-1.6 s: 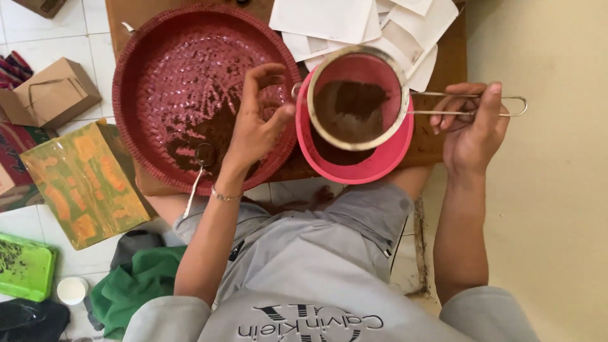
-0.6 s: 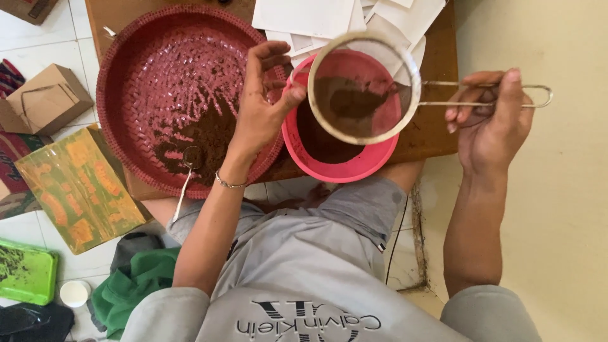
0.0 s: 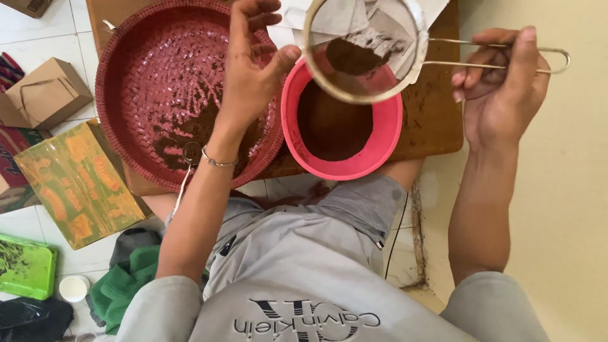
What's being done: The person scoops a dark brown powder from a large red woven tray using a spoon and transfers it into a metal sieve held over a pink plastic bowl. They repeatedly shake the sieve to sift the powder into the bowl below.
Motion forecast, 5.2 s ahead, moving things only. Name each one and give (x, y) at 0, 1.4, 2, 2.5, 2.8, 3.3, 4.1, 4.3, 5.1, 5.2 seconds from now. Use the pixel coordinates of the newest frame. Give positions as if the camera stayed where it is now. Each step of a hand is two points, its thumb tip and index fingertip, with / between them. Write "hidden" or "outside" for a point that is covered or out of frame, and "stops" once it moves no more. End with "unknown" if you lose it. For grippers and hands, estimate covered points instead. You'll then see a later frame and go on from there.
metal mesh sieve with wire handle: (366, 46) (369, 35) (377, 32) (378, 48) (382, 53) (393, 59) (411, 76) (416, 71) (419, 73) (429, 66)
left hand: (308, 52)/(276, 4) (293, 27)/outside (291, 34)/outside (296, 49)/(281, 5) (306, 60)/outside (317, 64)/(294, 3) (345, 70)/outside (352, 70)/outside (361, 74)/outside (361, 76)/outside
right hand: (533, 36)/(478, 40) (563, 5)/(503, 8) (567, 16)/(509, 19) (573, 22)/(519, 27) (567, 33)/(512, 33) (578, 48)/(524, 47) (601, 73)/(547, 69) (596, 74)/(540, 70) (604, 71)/(549, 69) outside/(554, 67)

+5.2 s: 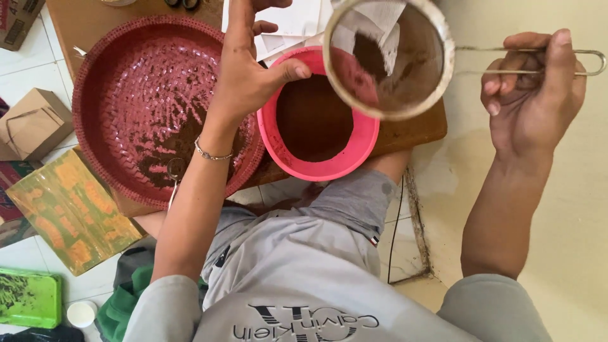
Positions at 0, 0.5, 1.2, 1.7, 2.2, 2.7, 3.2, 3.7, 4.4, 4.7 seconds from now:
metal mesh sieve with wire handle: (389, 57) (390, 58) (391, 63) (389, 59) (383, 55) (380, 41) (382, 30) (392, 17) (262, 47) (158, 127)
left hand: (320, 77)/outside (318, 78)/outside (331, 87)/outside (328, 80)/outside (326, 76)/outside (313, 66)/outside (306, 67)/outside (294, 70)/outside (199, 193)/(202, 183) (190, 186)/(223, 166)
right hand: (567, 39)/(514, 42) (568, 39)/(515, 44) (578, 39)/(522, 46) (572, 31)/(519, 40) (564, 26)/(510, 36) (566, 21)/(508, 28) (563, 20)/(505, 27) (559, 16)/(513, 17) (371, 66)/(352, 55) (234, 176)/(228, 166)

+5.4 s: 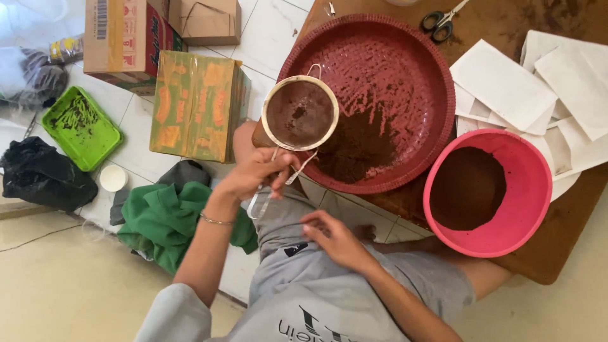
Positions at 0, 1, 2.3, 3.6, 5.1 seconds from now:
metal mesh sieve with wire handle: (300, 114) (300, 122) (342, 139) (278, 93) (291, 99)
metal spoon: (304, 165) (353, 161) (351, 130) (329, 102) (342, 147)
left hand: (289, 156)/(294, 165) (280, 149)/(291, 166) (322, 161)/(324, 179) (240, 122)/(278, 146) (257, 128)/(285, 149)
right hand: (307, 226)/(303, 221) (343, 182)/(325, 184) (359, 162)/(355, 168) (349, 133)/(337, 106) (368, 150)/(353, 142)

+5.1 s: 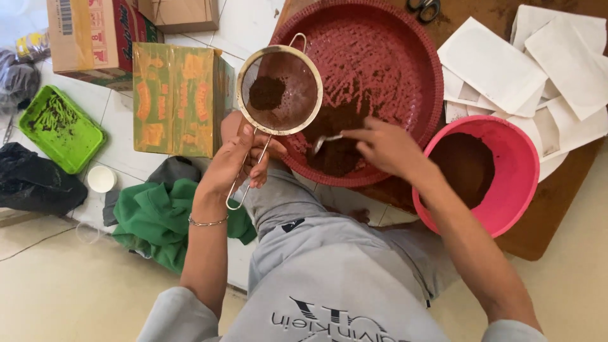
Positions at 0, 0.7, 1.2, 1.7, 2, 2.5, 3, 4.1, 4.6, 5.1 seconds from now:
metal mesh sieve with wire handle: (279, 91) (285, 100) (289, 104) (294, 108) (290, 114) (302, 102) (312, 98) (310, 94) (307, 76) (318, 95)
metal spoon: (334, 138) (355, 141) (384, 176) (416, 230) outside (427, 329) (374, 246) (345, 262) stops
left hand: (245, 123)/(275, 143) (249, 130)/(282, 148) (257, 142)/(293, 160) (257, 139)/(295, 158) (258, 145)/(292, 160) (279, 128)/(290, 144) (287, 123)/(299, 146) (285, 118)/(299, 141) (283, 101)/(283, 123) (292, 113)/(289, 134)
right hand: (361, 141)/(345, 133) (356, 118)/(340, 107) (368, 124)/(355, 115) (382, 135)/(365, 123) (393, 160)/(381, 142) (383, 175)/(366, 169) (392, 173)/(378, 163) (382, 184)/(414, 152) (474, 232)/(447, 187) (366, 251)/(325, 208)

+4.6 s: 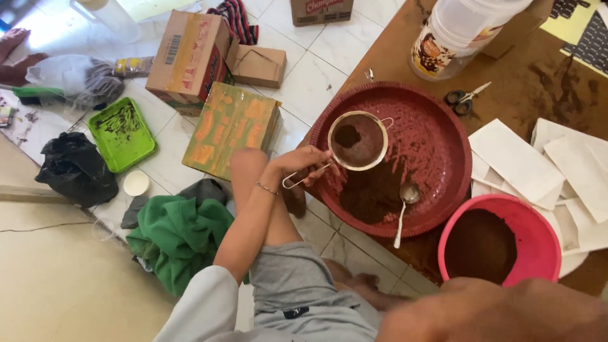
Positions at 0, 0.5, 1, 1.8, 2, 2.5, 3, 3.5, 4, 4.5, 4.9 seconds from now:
metal mesh sieve with wire handle: (358, 141) (363, 157) (366, 161) (355, 154) (359, 154) (363, 154) (353, 161) (350, 171) (356, 184) (343, 181) (368, 189)
metal spoon: (403, 213) (403, 213) (403, 213) (403, 213) (403, 213) (444, 217) (400, 234) (390, 232) (385, 240) stops
left hand: (332, 154)/(326, 171) (337, 165)/(328, 181) (337, 168)/(329, 183) (326, 167)/(330, 189) (332, 164)/(326, 183) (338, 166)/(327, 183) (330, 176)/(336, 199) (330, 188)/(339, 212) (339, 203)/(349, 226) (342, 211)/(349, 226) (380, 229)/(387, 238)
right hand: (490, 305)/(470, 249) (401, 262)/(379, 210) (426, 259)/(393, 210) (393, 290)/(393, 301) (388, 262)/(376, 277) (397, 256)/(388, 276) (392, 262)/(384, 275) (390, 259)/(383, 266) (381, 302)/(384, 291) (391, 294)/(383, 269) (375, 311)/(400, 255)

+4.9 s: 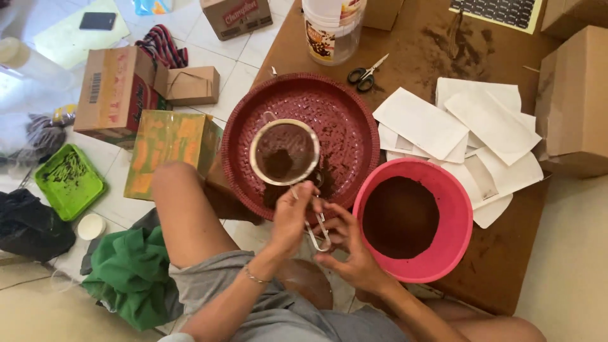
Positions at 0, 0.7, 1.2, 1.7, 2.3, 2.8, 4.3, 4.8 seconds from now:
metal mesh sieve with wire handle: (285, 153) (303, 156) (351, 146) (407, 179) (434, 186) (442, 181) (471, 185) (469, 191)
left hand: (305, 186)/(316, 194) (333, 189)/(344, 195) (242, 184)/(241, 178) (353, 181)/(354, 138) (404, 183)/(399, 112) (410, 177)/(403, 107) (432, 174)/(428, 108) (437, 169)/(436, 114)
right hand: (317, 260)/(330, 205) (356, 214)/(352, 200) (430, 189)/(416, 180) (548, 196)/(511, 192) (584, 215)/(545, 206) (596, 223)/(557, 210) outside/(585, 231) outside/(592, 235)

